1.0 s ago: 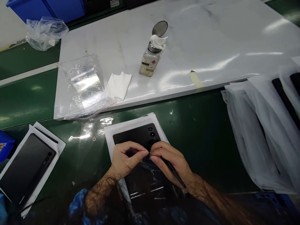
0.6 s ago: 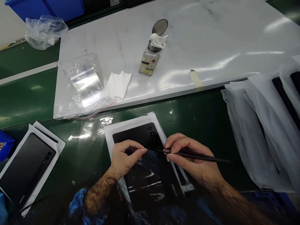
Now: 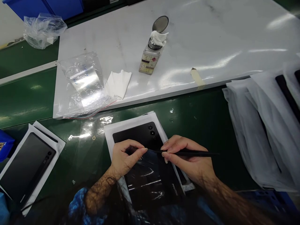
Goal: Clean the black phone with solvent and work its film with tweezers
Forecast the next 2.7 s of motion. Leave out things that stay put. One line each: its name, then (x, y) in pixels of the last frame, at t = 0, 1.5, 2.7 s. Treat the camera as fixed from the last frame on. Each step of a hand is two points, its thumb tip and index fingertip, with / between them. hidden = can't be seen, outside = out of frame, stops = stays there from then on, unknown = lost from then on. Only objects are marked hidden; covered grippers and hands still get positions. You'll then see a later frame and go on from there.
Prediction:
black tweezers: (187, 153) (180, 133) (172, 139)
left hand: (147, 147)/(143, 149) (147, 149)/(146, 152) (150, 149)/(149, 155)
right hand: (158, 149)/(167, 155) (156, 130)/(167, 134) (160, 129)/(148, 130)

